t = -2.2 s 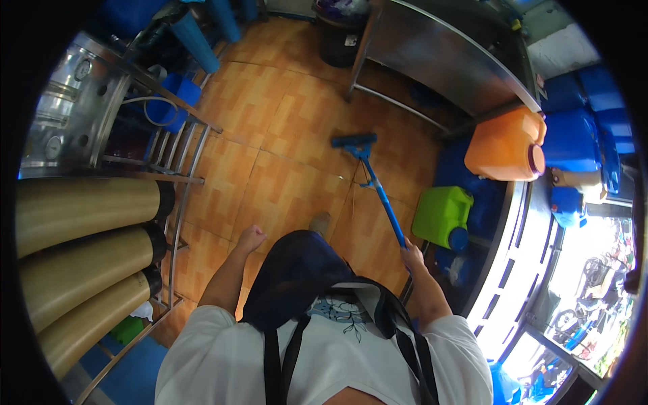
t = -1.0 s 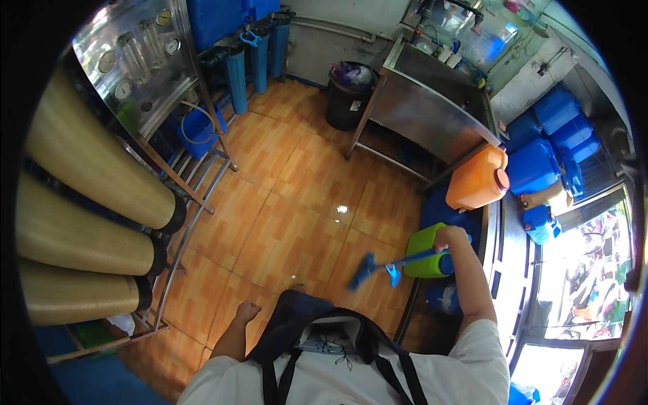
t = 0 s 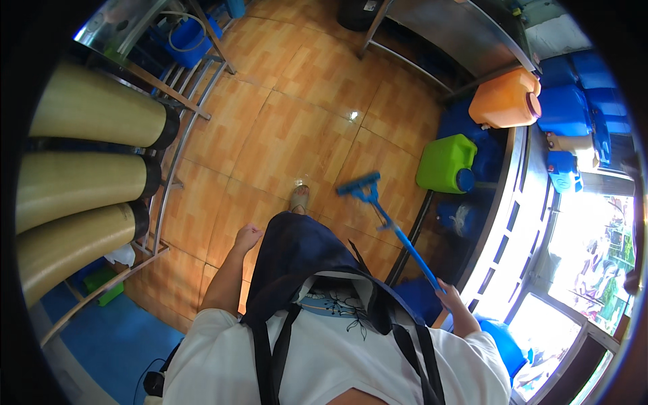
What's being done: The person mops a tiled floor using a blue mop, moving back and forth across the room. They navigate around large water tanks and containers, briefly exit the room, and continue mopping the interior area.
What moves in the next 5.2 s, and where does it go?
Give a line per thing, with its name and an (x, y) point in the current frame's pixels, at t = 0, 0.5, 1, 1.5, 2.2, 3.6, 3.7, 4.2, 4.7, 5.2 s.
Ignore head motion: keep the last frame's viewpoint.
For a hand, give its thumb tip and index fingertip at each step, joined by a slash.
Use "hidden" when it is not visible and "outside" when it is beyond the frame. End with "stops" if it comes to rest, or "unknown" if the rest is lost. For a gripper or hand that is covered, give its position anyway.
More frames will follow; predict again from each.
blue sponge mop: (390, 223) (421, 284) (337, 225) (249, 175) hidden (217, 218) (218, 217) (256, 228) (394, 295) (408, 274)
left hand: (262, 232)/(256, 232) (264, 268)/(258, 267) (248, 270)/(242, 268) (232, 296)/(229, 295) (271, 294)/(268, 295) (248, 290)/(249, 291) (249, 291)/(251, 292) (246, 320)/(247, 323) (256, 314)/(252, 314) (253, 315)/(250, 315)
right hand: (438, 292)/(438, 279) (467, 287)/(465, 282) (394, 215)/(390, 202) (307, 184)/(308, 183) (415, 245)/(410, 236) (249, 204)/(249, 199) (250, 204)/(251, 200) (319, 245)/(313, 231) (458, 324)/(454, 310) (439, 252)/(439, 242)

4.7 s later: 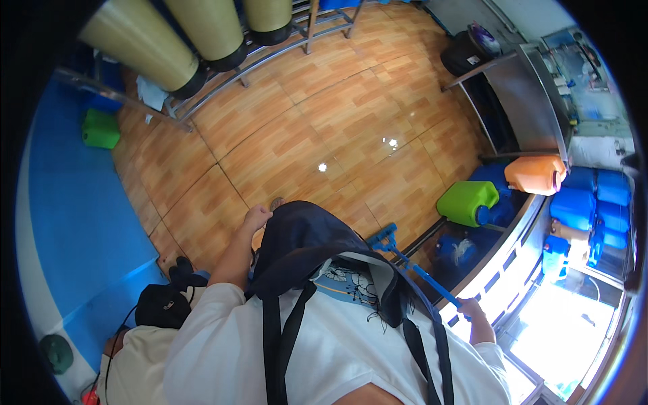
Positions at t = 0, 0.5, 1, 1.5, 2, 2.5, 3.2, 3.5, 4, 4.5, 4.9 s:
blue sponge mop: (409, 263) (441, 237) (426, 97) (418, 99) (454, 252) (489, 190) (439, 47) (427, 32) (414, 11) (413, 60) (415, 20)
left hand: (270, 215)/(264, 214) (259, 220)/(253, 221) (277, 136)/(272, 138) (284, 136)/(277, 136) (334, 128)/(327, 128) (316, 128)/(307, 128) (347, 48)/(340, 47) (330, 82)/(320, 87) (375, 67)/(367, 72) stops
right hand: (459, 310)/(457, 298) (475, 224)/(475, 220) (482, 128)/(475, 124) (442, 148)/(440, 146) (485, 289)/(483, 284) (510, 183)/(509, 183) (446, 81)/(447, 84) (426, 56)/(427, 57) (416, 29)/(417, 28) (441, 101)/(443, 102) (422, 48)/(423, 50)

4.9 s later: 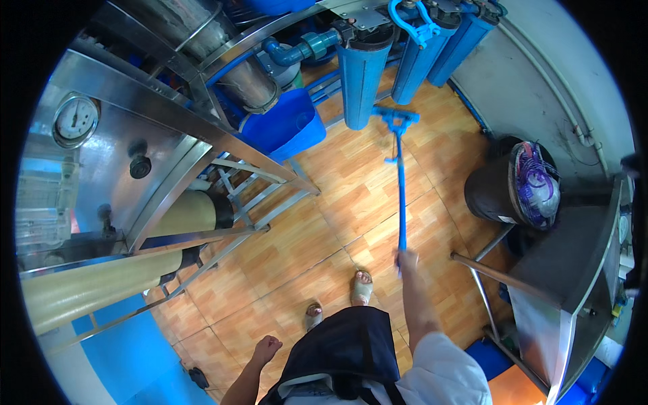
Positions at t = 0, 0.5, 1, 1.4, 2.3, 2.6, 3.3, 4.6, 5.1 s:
blue sponge mop: (401, 172) (420, 239) (456, 188) (460, 193) (452, 279) (412, 320) (372, 313) (436, 360) (381, 384)
left hand: (281, 344)/(276, 344) (289, 337)/(282, 335) (291, 331)/(284, 328) (285, 338)/(278, 334) (251, 337)/(245, 332) (256, 337)/(251, 331) (253, 332)/(248, 327) (259, 331)/(255, 325) (254, 353)/(250, 349)
right hand: (399, 248)/(399, 255) (411, 328)/(410, 337) (442, 247)/(442, 255) (449, 257)/(454, 252) (430, 316)/(428, 318) (383, 375)/(384, 374) (370, 379)/(376, 380) (407, 392)/(406, 394) outside

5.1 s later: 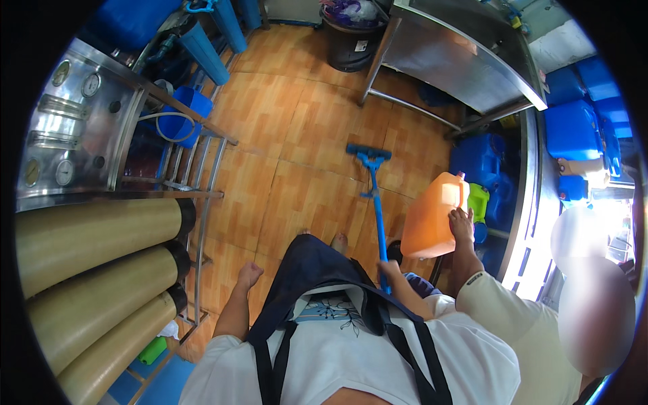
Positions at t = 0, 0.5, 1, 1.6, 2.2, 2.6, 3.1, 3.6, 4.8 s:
blue sponge mop: (377, 202) (369, 199) (350, 164) (344, 261) (287, 208) (352, 218) (443, 232) (490, 236) (418, 168)
left hand: (261, 270)/(256, 270) (252, 254)/(249, 254) (235, 289)/(230, 289) (249, 258)/(245, 257) (230, 267)/(226, 267) (237, 264)/(233, 264) (250, 247)/(244, 247) (285, 222)/(281, 222) (286, 193)/(279, 194)
right hand: (379, 263)/(380, 268) (384, 262)/(387, 266) (362, 219)/(363, 220) (352, 331)/(356, 334) (328, 245)/(334, 244) (411, 243)/(416, 240) (489, 254)/(490, 251) (515, 244)/(515, 243) (452, 210)/(452, 210)

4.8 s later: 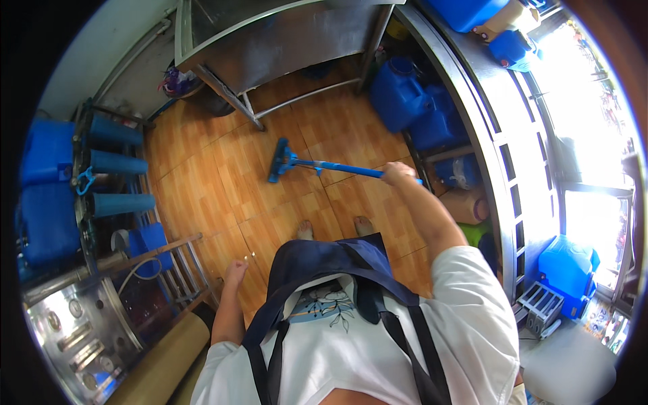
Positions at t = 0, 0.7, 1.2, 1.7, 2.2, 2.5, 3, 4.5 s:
blue sponge mop: (327, 166) (465, 215) (351, 145) (392, 181) (462, 229) (403, 156) (386, 147) (347, 238)
left hand: (247, 265)/(244, 267) (315, 263)/(309, 265) (313, 271)/(309, 275) (315, 287)/(309, 289) (320, 269)/(315, 271) (319, 276)/(313, 278) (311, 285)/(306, 286) (314, 339)/(310, 339)
right hand: (387, 178)/(390, 176) (516, 237)/(518, 235) (407, 168)/(411, 170) (461, 218)/(455, 206) (509, 249)/(510, 247) (458, 189)/(461, 189) (424, 178)/(425, 176) (395, 249)/(395, 242)

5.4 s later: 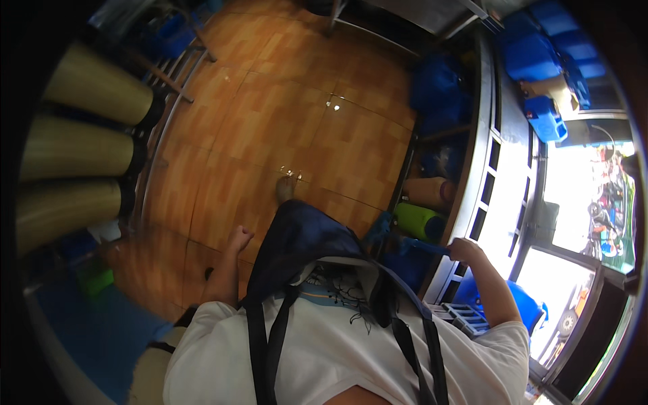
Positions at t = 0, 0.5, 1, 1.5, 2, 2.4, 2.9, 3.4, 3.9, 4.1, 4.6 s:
blue sponge mop: (409, 244) (337, 187) (259, 179) (355, 244) (378, 286) (276, 308) (196, 284) (285, 301) (371, 316) (343, 320) (226, 285)
left hand: (253, 234)/(247, 234) (241, 253)/(237, 255) (220, 258)/(216, 258) (228, 281)/(224, 282) (234, 298)/(230, 297) (218, 300)/(215, 299) (199, 322)/(196, 322) (219, 327)/(216, 326) (227, 328)/(223, 328) (220, 319)/(218, 319) (202, 306)/(199, 306)
right hand: (458, 260)/(451, 254) (386, 182)/(380, 178) (314, 195)/(305, 189) (420, 280)/(414, 267) (413, 288)/(414, 284) (310, 315)/(313, 308) (227, 290)/(228, 284) (346, 320)/(339, 311) (409, 324)/(411, 317) (368, 322)/(366, 312) (270, 289)/(269, 280)

